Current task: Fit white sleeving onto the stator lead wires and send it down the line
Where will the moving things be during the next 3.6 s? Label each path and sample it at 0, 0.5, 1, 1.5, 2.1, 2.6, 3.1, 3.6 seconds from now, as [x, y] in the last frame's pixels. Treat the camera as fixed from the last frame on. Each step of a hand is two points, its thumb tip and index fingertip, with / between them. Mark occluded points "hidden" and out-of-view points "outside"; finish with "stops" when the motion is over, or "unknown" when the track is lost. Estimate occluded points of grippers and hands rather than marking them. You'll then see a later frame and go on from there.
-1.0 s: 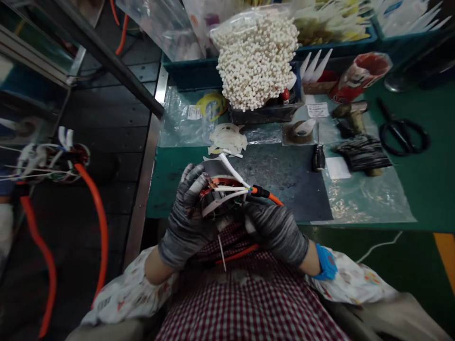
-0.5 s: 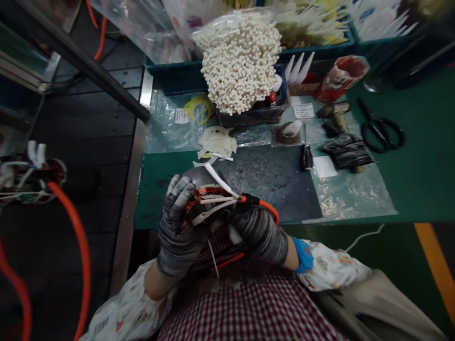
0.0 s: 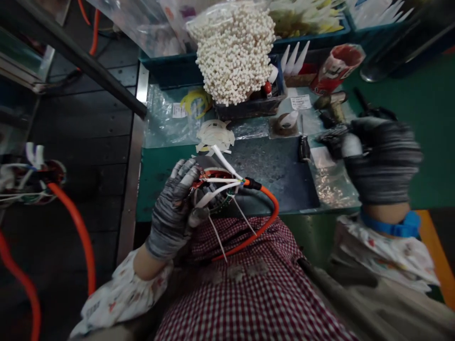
motor stator with orange cable and lead wires: [215, 191] [213, 187] [212, 188] [203, 184] [209, 188] [209, 192] stops
white sleeving tube: [223, 159] [219, 153] [215, 155] [206, 147] [215, 157] [220, 158] [223, 159] [199, 148]
left hand: [208, 205]/[199, 167] [195, 192]/[194, 160] [192, 196]/[190, 165] [182, 178]/[184, 156] [207, 193]/[190, 165] [212, 194]/[198, 166] [216, 194]/[204, 167] [217, 195]/[207, 168]
right hand: [346, 137]/[353, 122] [325, 148]/[336, 140] [288, 170]/[282, 157] [263, 178]/[252, 171] [237, 154]/[234, 149] [217, 148]/[218, 148] [220, 125]/[219, 120] [190, 140]/[187, 126]

